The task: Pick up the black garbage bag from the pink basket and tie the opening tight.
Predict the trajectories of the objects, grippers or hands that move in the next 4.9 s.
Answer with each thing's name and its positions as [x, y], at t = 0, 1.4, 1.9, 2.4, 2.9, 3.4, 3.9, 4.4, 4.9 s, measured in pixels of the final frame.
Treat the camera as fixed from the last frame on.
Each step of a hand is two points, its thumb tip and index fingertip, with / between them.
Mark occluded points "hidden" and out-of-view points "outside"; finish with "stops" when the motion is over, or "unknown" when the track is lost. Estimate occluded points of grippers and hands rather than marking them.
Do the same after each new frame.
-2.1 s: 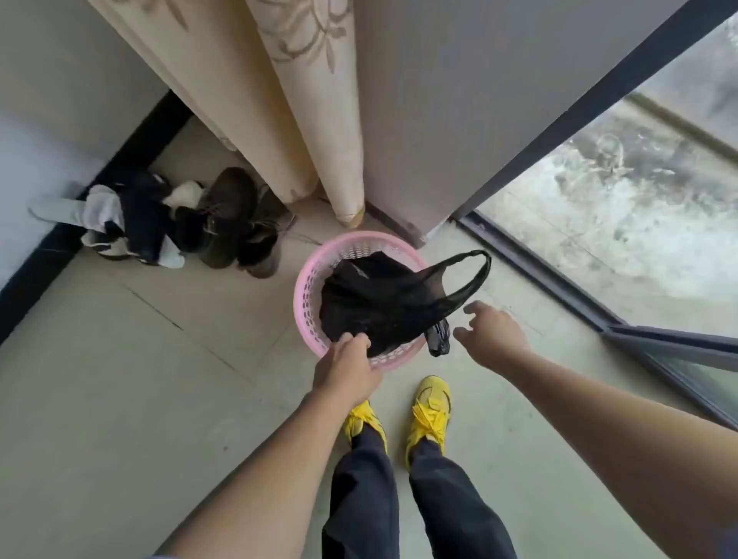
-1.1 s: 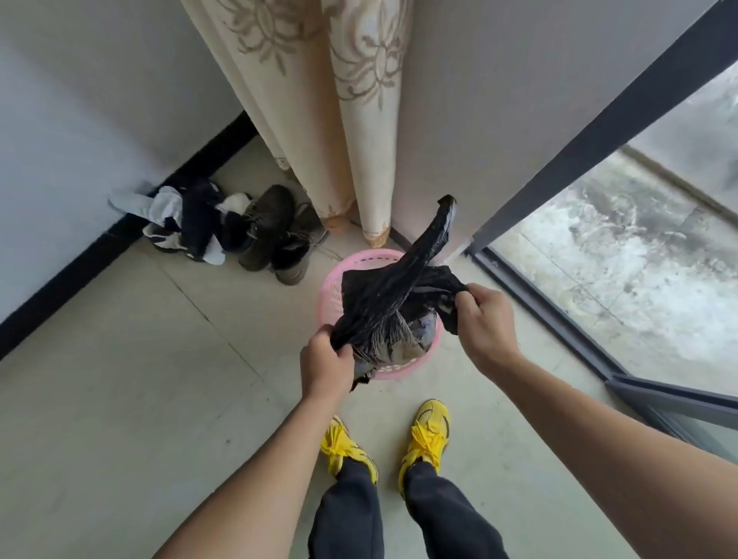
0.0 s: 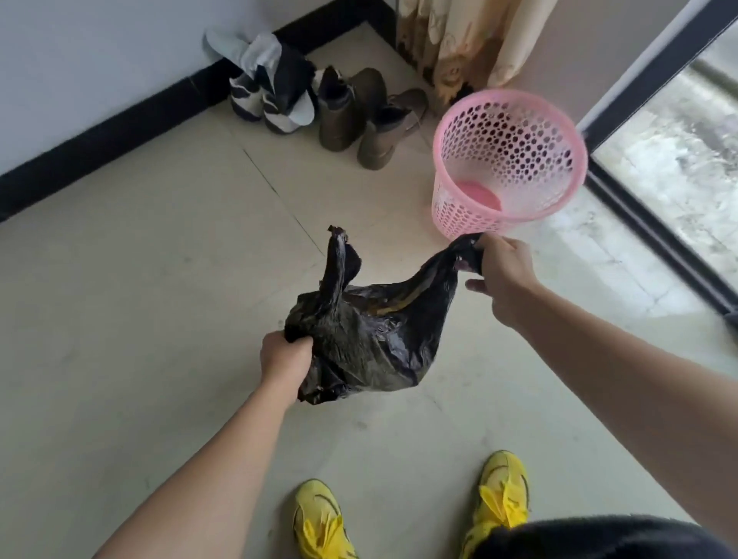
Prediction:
black garbage bag: [375, 334] [351, 349] [356, 349] [363, 350] [365, 351] [363, 346] [366, 346] [364, 341] [360, 336]
left hand: [303, 344]/[306, 346] [298, 282]/[311, 285] [300, 279]/[311, 282] [341, 290]/[343, 306] [352, 308]/[347, 309] [341, 313]/[344, 312] [375, 319]/[365, 310] [315, 303]/[329, 297] [330, 283]/[335, 281]
right hand: [481, 251]/[459, 245] [364, 293]/[373, 293] [352, 301]/[348, 290] [375, 271]/[374, 295] [357, 295]/[359, 312] [367, 288]/[362, 303] [389, 282]/[386, 280] [368, 282]/[375, 286] [374, 266]/[377, 267]

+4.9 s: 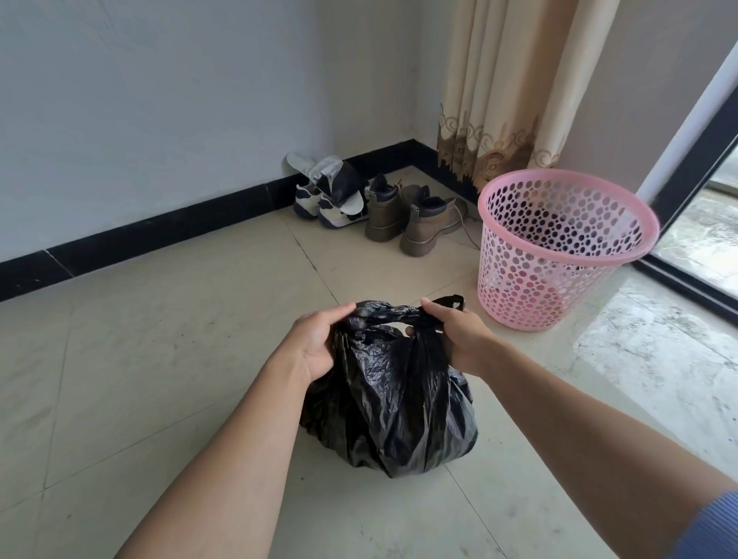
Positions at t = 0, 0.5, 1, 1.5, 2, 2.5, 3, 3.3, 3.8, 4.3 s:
black garbage bag: [392, 398] [384, 380] [398, 408] [396, 414] [400, 399] [397, 405] [400, 426] [401, 431] [392, 396] [387, 401]
left hand: [361, 310]/[367, 314] [336, 286]/[322, 295] [329, 354]/[323, 351] [373, 362]/[361, 380] [360, 344]/[352, 358] [354, 350]/[343, 351] [345, 288]/[349, 275] [356, 329]/[351, 332] [377, 352]/[376, 337] [386, 351]/[389, 353]
right hand: [415, 303]/[418, 310] [458, 285]/[450, 295] [488, 293]/[481, 316] [422, 302]/[408, 326] [419, 319]/[419, 317] [406, 317]/[412, 337] [357, 362]/[401, 372] [375, 342]/[408, 368] [407, 317]/[399, 329] [409, 345]/[413, 333]

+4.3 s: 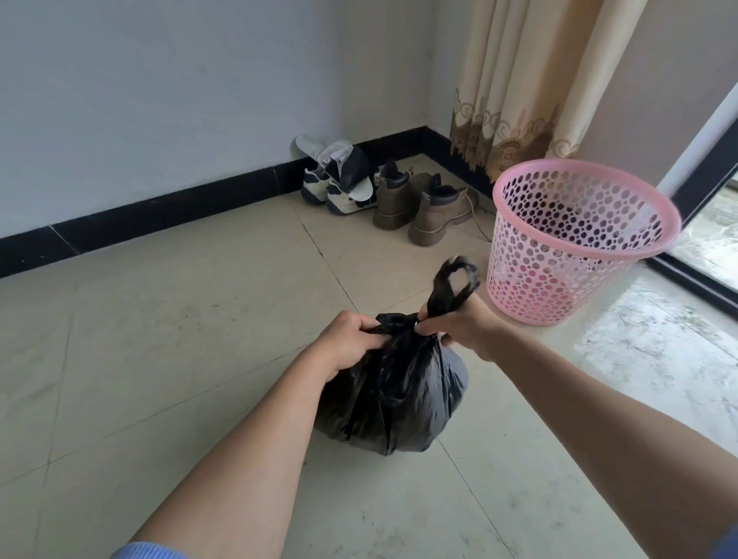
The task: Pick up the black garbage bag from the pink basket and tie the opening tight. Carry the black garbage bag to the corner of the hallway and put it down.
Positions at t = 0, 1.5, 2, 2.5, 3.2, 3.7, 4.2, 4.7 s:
black garbage bag: [394, 390] [410, 417] [408, 374] [416, 410] [421, 392] [707, 374] hidden hidden
left hand: [395, 339]/[398, 341] [401, 349]/[405, 351] [428, 321]/[412, 312] [384, 346]/[387, 342] [347, 413]/[353, 411] [409, 383]/[435, 390] unknown
right hand: [418, 333]/[423, 322] [478, 317]/[475, 323] [485, 282]/[486, 292] [465, 302]/[461, 308] [433, 380]/[465, 402] [737, 376]/outside unknown

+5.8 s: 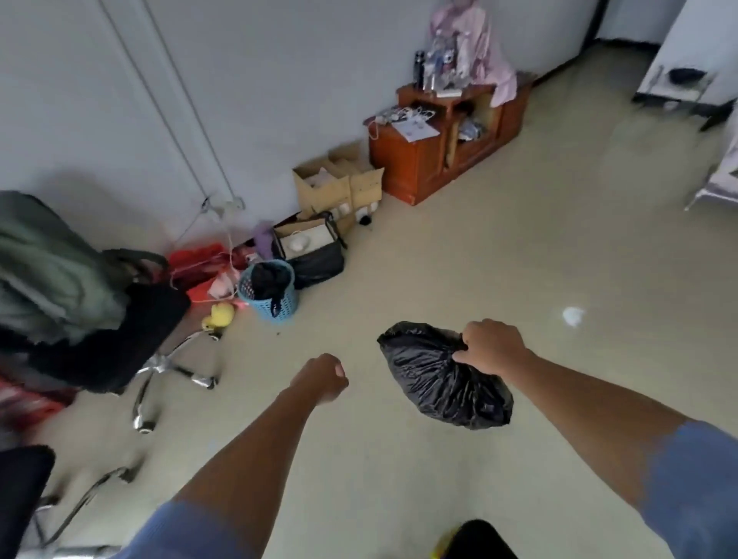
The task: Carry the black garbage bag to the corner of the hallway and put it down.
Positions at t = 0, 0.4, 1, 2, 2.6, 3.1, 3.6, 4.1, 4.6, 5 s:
black garbage bag: [444, 376] [508, 321] [542, 223] [590, 139] [612, 102] [621, 80] [627, 61] [633, 53] [633, 44] [638, 29]
left hand: [342, 380]/[343, 381] [425, 252]/[424, 256] [483, 146]/[480, 151] [553, 75]/[550, 78] [586, 41]/[582, 46] [598, 25]/[593, 30] [607, 7]/[603, 10] outside/[616, 2] outside/[612, 2] outside
right hand: [456, 354]/[479, 355] [515, 256]/[529, 249] [554, 154]/[564, 154] [604, 75]/[610, 76] [626, 43]/[632, 43] [632, 28]/[638, 27] [639, 11]/[643, 12] [646, 5]/[649, 6] [646, 0]/[647, 2] outside

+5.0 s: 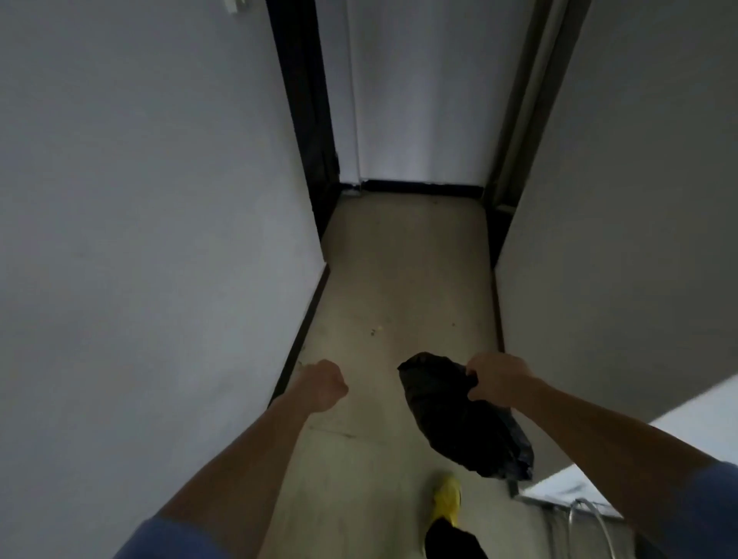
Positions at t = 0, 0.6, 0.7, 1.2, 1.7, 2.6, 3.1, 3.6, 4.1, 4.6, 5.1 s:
black garbage bag: [464, 417] [422, 296] [416, 285] [369, 257] [354, 285] [353, 299] [353, 299] hidden hidden hidden hidden
left hand: [348, 388]/[339, 391] [334, 247]/[332, 253] [332, 243]/[329, 249] [323, 215]/[323, 220] [327, 262]/[327, 266] [325, 237]/[327, 238] [305, 233]/[306, 240] [266, 344]/[267, 354] outside outside unknown
right hand: [467, 396]/[470, 375] [408, 240]/[412, 235] [399, 229]/[402, 224] [359, 206]/[366, 205] [344, 249]/[350, 250] [340, 226]/[343, 231] [310, 206]/[313, 209] [208, 295]/[202, 305] outside unknown

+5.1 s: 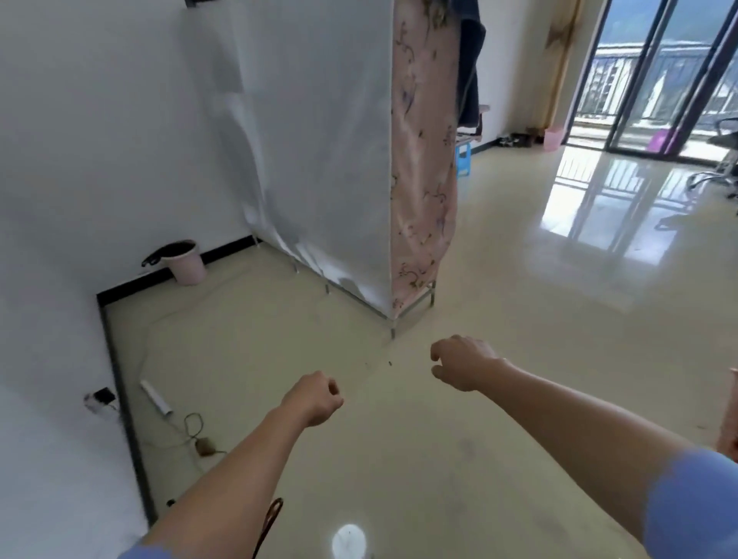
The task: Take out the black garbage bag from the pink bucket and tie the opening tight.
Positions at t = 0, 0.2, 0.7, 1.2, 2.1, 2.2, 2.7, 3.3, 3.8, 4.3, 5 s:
black garbage bag: [174, 249] [174, 249] [174, 249] [174, 249] [174, 249] [174, 249] [174, 249] [174, 249] [169, 251] [150, 222] [161, 246]
left hand: [342, 399]/[339, 403] [306, 341]/[304, 346] [231, 277]/[230, 282] [183, 223]/[182, 228] [147, 207]/[145, 209] [145, 206]/[144, 210] [145, 209]/[143, 208] [158, 249]/[159, 253] [152, 255]/[151, 258] [133, 225]/[136, 227] [136, 247]/[139, 251]
right hand: [434, 365]/[436, 358] [380, 310]/[383, 308] [292, 246]/[293, 246] [234, 207]/[235, 208] [181, 193]/[183, 195] [179, 193]/[181, 195] [174, 200]/[176, 203] [175, 241]/[173, 239] [184, 249]/[182, 250] [170, 222]/[168, 221] [180, 241]/[178, 243]

